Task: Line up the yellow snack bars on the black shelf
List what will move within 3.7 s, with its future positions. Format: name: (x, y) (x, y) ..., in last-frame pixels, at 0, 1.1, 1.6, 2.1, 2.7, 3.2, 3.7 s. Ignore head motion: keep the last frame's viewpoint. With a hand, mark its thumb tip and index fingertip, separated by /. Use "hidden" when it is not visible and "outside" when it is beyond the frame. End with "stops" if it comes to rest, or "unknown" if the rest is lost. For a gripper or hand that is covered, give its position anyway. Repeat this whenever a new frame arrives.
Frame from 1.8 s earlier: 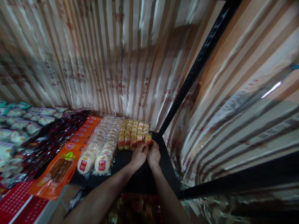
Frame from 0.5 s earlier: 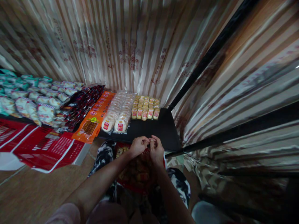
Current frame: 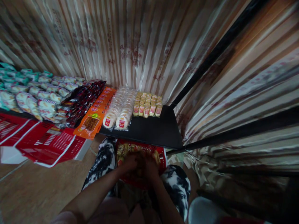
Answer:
yellow snack bar: hidden hidden hidden (146, 157) (142, 154) (152, 142) (172, 111)
left hand: (136, 162)/(140, 162) (143, 164)/(145, 163) unknown
right hand: (146, 164)/(142, 160) (146, 165)/(140, 161) (150, 161)/(148, 156) unknown

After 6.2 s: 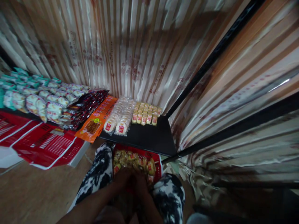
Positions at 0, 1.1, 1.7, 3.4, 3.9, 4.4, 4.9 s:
yellow snack bar: hidden (138, 164) (151, 151) (161, 117) stops

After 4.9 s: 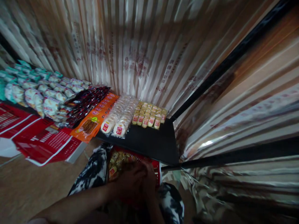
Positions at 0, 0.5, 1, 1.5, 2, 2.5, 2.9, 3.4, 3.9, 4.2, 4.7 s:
yellow snack bar: hidden hidden hidden hidden (130, 169) (144, 155) (160, 140) (170, 125) (165, 121) (164, 121) (163, 121)
right hand: (144, 169)/(141, 163) (129, 171)/(125, 166) (125, 165)/(121, 165) (129, 169)/(127, 163) (131, 174)/(133, 168) (143, 162)/(146, 155) (159, 144)/(161, 142) (168, 130)/(171, 128) (166, 126)/(168, 123) (165, 126)/(166, 124) (168, 132)/(168, 130)

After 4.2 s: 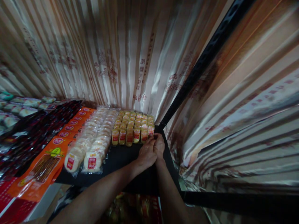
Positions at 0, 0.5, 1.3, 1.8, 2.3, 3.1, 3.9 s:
yellow snack bar: hidden hidden hidden hidden hidden (119, 215) (134, 195)
left hand: (155, 148)/(156, 140) (156, 169)/(161, 158) unknown
right hand: (153, 138)/(154, 135) (157, 149)/(157, 145) outside (122, 204)/(119, 199) (122, 200)/(119, 198) (123, 221)/(123, 218) (134, 220)/(136, 204)

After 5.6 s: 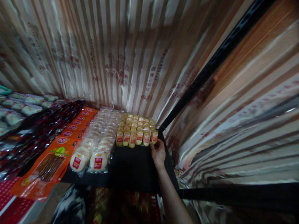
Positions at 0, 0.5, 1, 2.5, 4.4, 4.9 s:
right hand: (152, 142)/(156, 139) (155, 145)/(156, 141) (156, 147)/(154, 143) outside outside outside/(138, 220)

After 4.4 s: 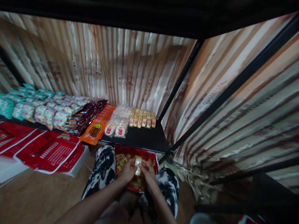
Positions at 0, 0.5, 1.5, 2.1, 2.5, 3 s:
yellow snack bar: (138, 166) (143, 155) (145, 142) (151, 134) (154, 130) (156, 124)
left hand: (136, 166)/(137, 163) (141, 158)/(140, 156) (142, 143)/(145, 146) (150, 133)/(149, 134) (154, 130)/(155, 129) (152, 130)/(155, 127)
right hand: (140, 164)/(140, 160) (145, 154)/(145, 152) (149, 140)/(147, 140) (153, 139)/(157, 135) (153, 134)/(155, 132) (155, 126)/(159, 125)

